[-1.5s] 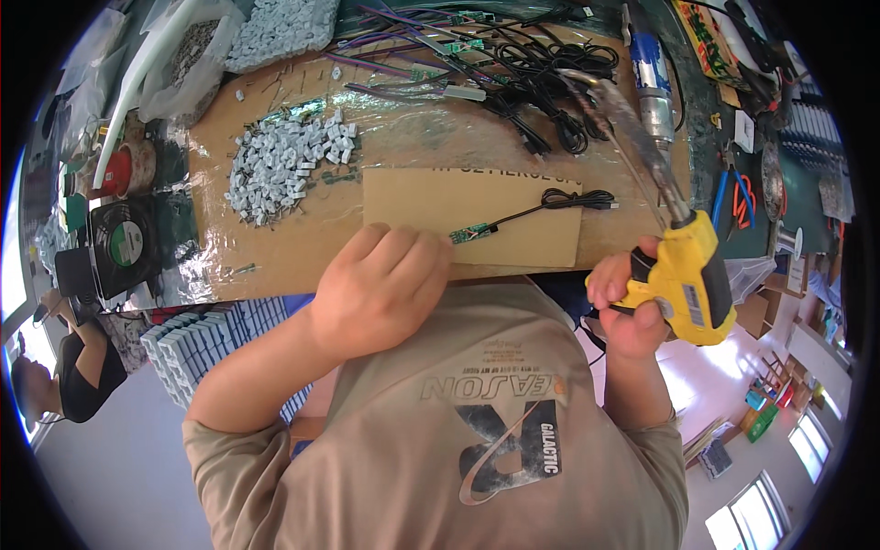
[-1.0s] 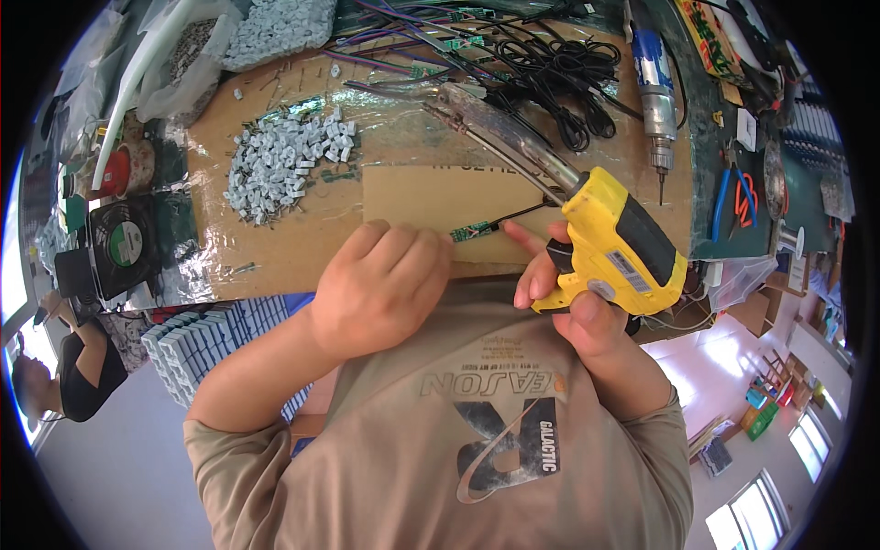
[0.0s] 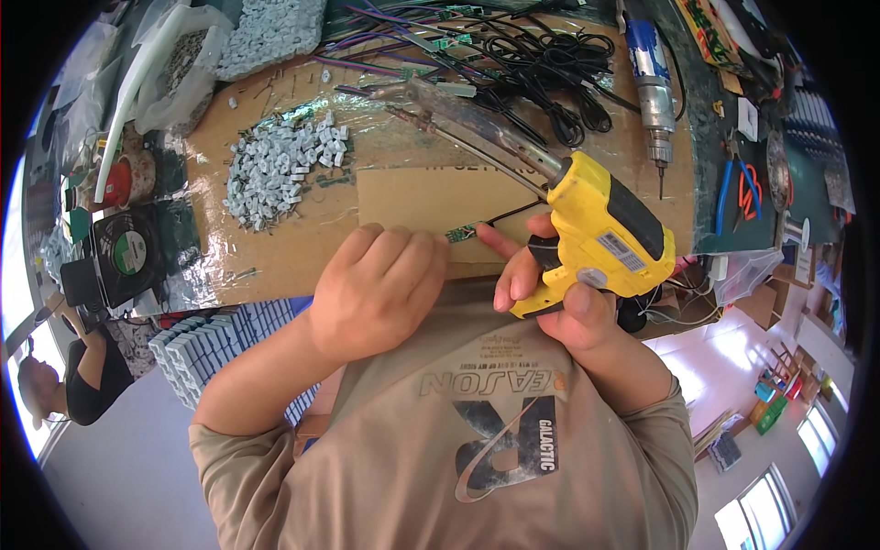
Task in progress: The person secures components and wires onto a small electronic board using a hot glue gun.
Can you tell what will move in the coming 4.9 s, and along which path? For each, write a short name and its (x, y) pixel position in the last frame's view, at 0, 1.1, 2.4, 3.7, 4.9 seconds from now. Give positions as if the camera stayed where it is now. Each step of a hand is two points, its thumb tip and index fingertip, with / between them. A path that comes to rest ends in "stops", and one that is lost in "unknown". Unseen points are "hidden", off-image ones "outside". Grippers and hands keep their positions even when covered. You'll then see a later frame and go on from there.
yellow soldering gun: (602, 224) (667, 229) (729, 231) (726, 219) (742, 220)
green circuit board with black cable: (465, 234) (467, 220) outside hidden hidden
left hand: (417, 290)/(438, 244) (406, 270)/(432, 223) outside outside (435, 193)/(458, 183)
right hand: (587, 299)/(527, 211) (644, 298)/(586, 210) (715, 257)/(692, 200) (716, 246)/(689, 188) (724, 244)/(701, 185)

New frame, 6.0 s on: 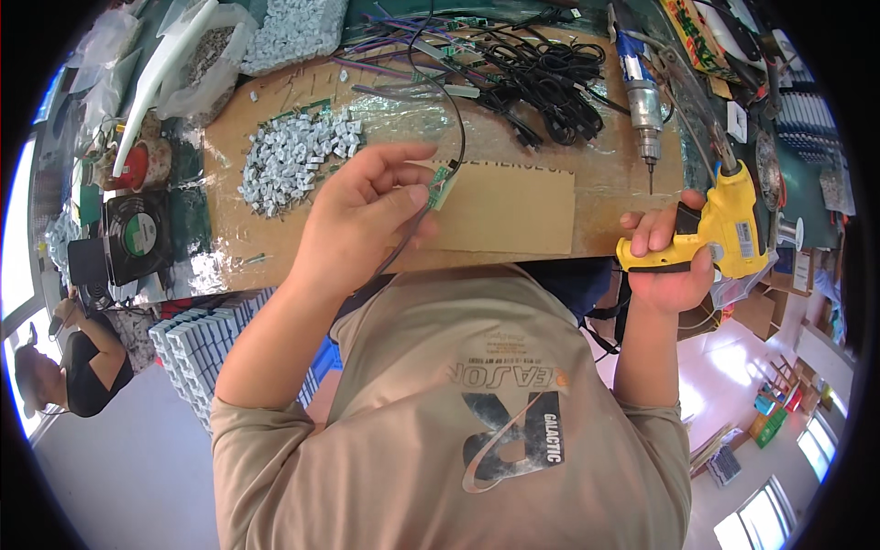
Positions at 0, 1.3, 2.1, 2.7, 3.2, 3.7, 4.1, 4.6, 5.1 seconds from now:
yellow soldering gun: (733, 220) (555, 151) (541, 161) (538, 159) (536, 166) (538, 167) (567, 204) (595, 310) (590, 304)
green circuit board with black cable: (441, 184) (434, 225) (415, 212) (414, 209) (411, 210) (418, 217) (438, 199) (433, 189) (433, 188)
short multicolored ribbon wire: (401, 245) (410, 247) (407, 227) (403, 223) (403, 222) (410, 234) (414, 218) (414, 206) (415, 204)
left hand: (419, 190)/(428, 160) (404, 259)/(403, 235) (394, 240)/(396, 225) (393, 229)/(385, 222) (389, 225)/(383, 223) (399, 239)/(398, 248) (402, 231)/(399, 220) (411, 215)/(403, 206) (408, 213)/(403, 207)
right hand: (712, 258)/(683, 186) (542, 226)/(477, 152) (536, 242)/(467, 167) (524, 237)/(461, 169) (521, 248)/(458, 176) (528, 245)/(468, 177) (550, 286)/(498, 202) (552, 346)/(556, 332) (549, 339)/(552, 331)

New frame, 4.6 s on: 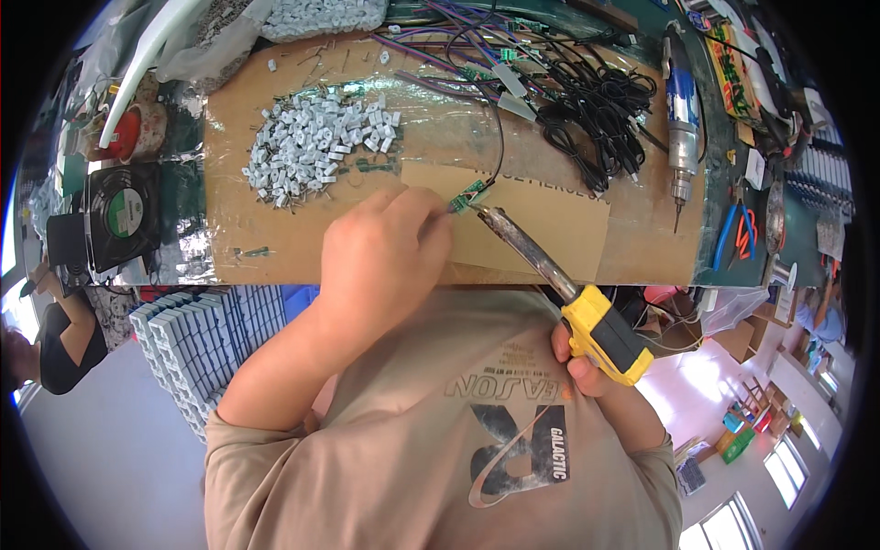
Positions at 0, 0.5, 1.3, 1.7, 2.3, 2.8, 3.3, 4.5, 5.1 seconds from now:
yellow soldering gun: (605, 333) (601, 327) (603, 321) (606, 321) (604, 320) (604, 319) (606, 319) (780, 349) (600, 235)
green circuit board with black cable: (467, 197) (468, 195) (470, 195) (470, 196) (470, 195) (467, 194) (463, 193) (448, 188) (448, 188)
left hand: (441, 222)/(433, 210) (439, 218)/(433, 211) (440, 219)/(437, 211) (439, 220)/(439, 210) (438, 220)/(440, 211) (435, 220)/(437, 210) (434, 223)/(437, 214) (471, 183)/(465, 182) (572, 258)/(561, 242)
right hand: (561, 365)/(563, 349) (559, 357)/(560, 348) (560, 351)/(560, 344) (561, 351)/(561, 344) (564, 350)/(562, 342) (566, 350)/(561, 343) (568, 349)/(562, 339) (762, 332)/(775, 306) (582, 273)/(628, 204)

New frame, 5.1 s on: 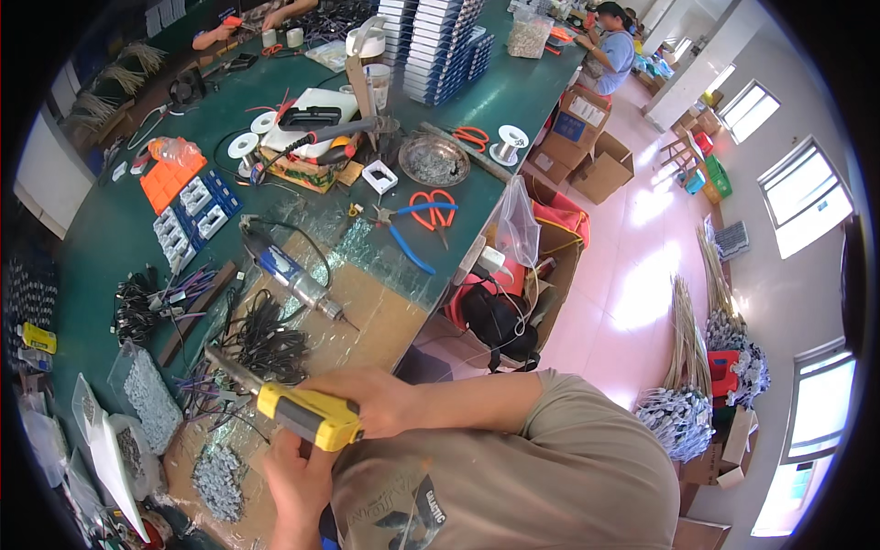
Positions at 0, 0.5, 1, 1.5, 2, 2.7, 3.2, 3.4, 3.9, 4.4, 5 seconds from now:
yellow soldering gun: (311, 414) (303, 462) (300, 390) (252, 423) (302, 341) (285, 391) (271, 416) (271, 418) (273, 425) stops
green circuit board with black cable: (277, 452) (277, 452) (277, 452) (277, 452) (271, 465) (292, 450) (283, 463) (295, 459) (284, 466) (272, 474) (276, 473)
short multicolored ribbon wire: hidden hidden (283, 481) (277, 475) hidden hidden hidden hidden hidden (264, 490) (278, 504)
left hand: (321, 433)/(315, 430) (319, 468)/(305, 458) (287, 491)/(280, 487) (291, 491)/(275, 479) (275, 461)/(259, 454) (305, 464)/(293, 449) (298, 477)/(283, 461) (295, 479)/(279, 465) (298, 498)/(280, 482) (269, 497)/(249, 483) (264, 496)/(249, 490)
right hand: (331, 433)/(301, 386) (330, 474)/(288, 437) (314, 450)/(287, 404) (283, 477)/(251, 441) (322, 399)/(286, 365) (308, 442)/(272, 415) (299, 467)/(262, 435) unknown

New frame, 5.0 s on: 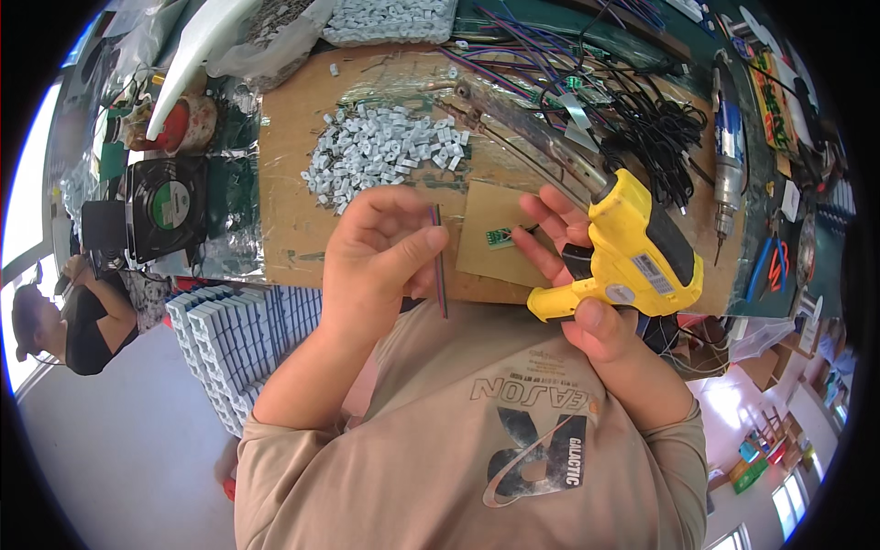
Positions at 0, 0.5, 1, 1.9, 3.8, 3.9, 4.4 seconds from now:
yellow soldering gun: (638, 247) (641, 245) (640, 241) (634, 244) (646, 363) (644, 360) (641, 351)
short multicolored ribbon wire: (440, 261) (442, 246) (485, 269) hidden hidden hidden hidden
left hand: (436, 234)/(420, 203) (435, 224)/(404, 174) (457, 277)/(473, 251) (457, 266)/(475, 237) (462, 283)/(479, 242) (461, 282)/(479, 241) unknown
right hand: (588, 318)/(568, 215) (588, 312)/(568, 210) (587, 309)/(568, 211) (583, 318)/(562, 219) (602, 387)/(598, 372) (593, 385)/(594, 374) (592, 376)/(593, 370)

